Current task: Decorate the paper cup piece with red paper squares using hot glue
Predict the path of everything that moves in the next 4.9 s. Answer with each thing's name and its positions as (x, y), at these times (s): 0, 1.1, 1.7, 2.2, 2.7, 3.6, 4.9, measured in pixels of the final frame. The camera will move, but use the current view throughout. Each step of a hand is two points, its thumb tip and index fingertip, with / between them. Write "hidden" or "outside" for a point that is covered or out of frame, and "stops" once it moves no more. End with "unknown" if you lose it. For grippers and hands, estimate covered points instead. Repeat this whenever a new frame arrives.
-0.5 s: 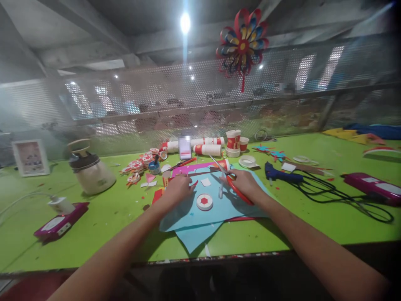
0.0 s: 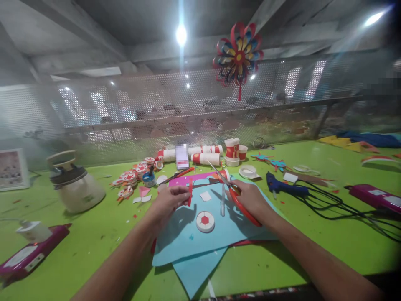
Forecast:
red and yellow handled scissors: (234, 191) (228, 208) (224, 212) (221, 212) stops
narrow red paper strip: (190, 194) (183, 183) (178, 182) (179, 182) (180, 182) (181, 183) (183, 184)
left hand: (196, 194)/(194, 195) (181, 179)/(180, 182) (175, 180)/(173, 183) (176, 179)/(174, 183) (176, 181)/(173, 184) (175, 180)/(175, 184) (179, 181)/(177, 186)
right hand: (226, 190)/(227, 186) (212, 213)/(217, 210) (212, 222)/(214, 215) (214, 222)/(215, 226) (213, 217)/(209, 216) (212, 220)/(210, 220) (213, 221)/(211, 218)

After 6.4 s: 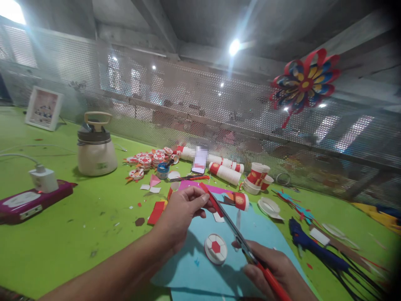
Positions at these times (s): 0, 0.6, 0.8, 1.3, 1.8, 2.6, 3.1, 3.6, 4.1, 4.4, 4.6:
red and yellow handled scissors: (248, 252) (248, 252) (248, 253) (248, 254) (248, 253) (246, 251) (244, 249) (245, 250) (246, 250) (247, 251) (248, 243)
narrow red paper strip: (212, 200) (215, 203) (215, 203) (215, 205) (215, 206) (219, 211) (220, 211) (220, 212) stops
left hand: (212, 196)/(210, 201) (217, 199)/(214, 205) (217, 200)/(214, 205) (218, 201)/(213, 207) (218, 201)/(213, 207) (223, 208)/(217, 214) stops
right hand: (240, 264)/(229, 253) (240, 260)/(227, 251) (241, 261)/(229, 252) (240, 263)/(228, 251) (243, 260)/(226, 247) (242, 260)/(226, 248) (241, 258)/(226, 247) (241, 258)/(227, 247) (239, 260)/(229, 248) (240, 260)/(226, 249) (239, 248)/(232, 244)

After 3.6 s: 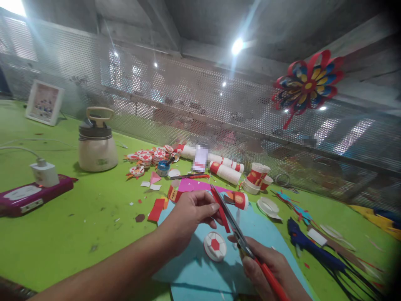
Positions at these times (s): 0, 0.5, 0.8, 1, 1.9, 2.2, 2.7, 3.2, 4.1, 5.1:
red and yellow handled scissors: (244, 247) (246, 248) (246, 248) (247, 241) (266, 234) (262, 242) (264, 238) (263, 234) (272, 242) (274, 254)
narrow red paper strip: (221, 210) (222, 213) (222, 212) (221, 212) (234, 256) (237, 278) (231, 247) (208, 212) (205, 213) (202, 214)
left hand: (226, 206)/(219, 211) (226, 207)/(218, 212) (227, 207)/(218, 212) (226, 206)/(216, 212) (241, 252)/(230, 251) (244, 272)/(237, 268) (242, 243)/(233, 252) (219, 213)/(212, 214) (208, 215)/(204, 221) (201, 215)/(200, 220)
right hand: (240, 255)/(227, 245) (239, 257)/(228, 245) (239, 257)/(226, 246) (239, 245)/(231, 242) (250, 237)/(243, 224) (246, 253)/(238, 234) (249, 243)/(244, 231) (247, 232)/(243, 228) (261, 239)/(263, 233) (207, 216)/(208, 207)

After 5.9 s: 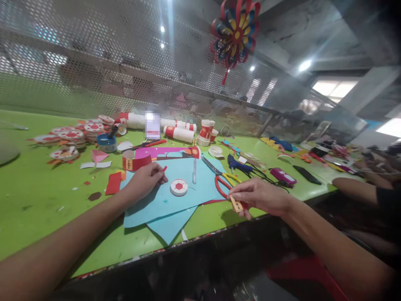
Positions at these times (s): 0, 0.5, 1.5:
right hand: (231, 197)/(231, 206) (244, 263)/(255, 272) (244, 195)/(241, 201)

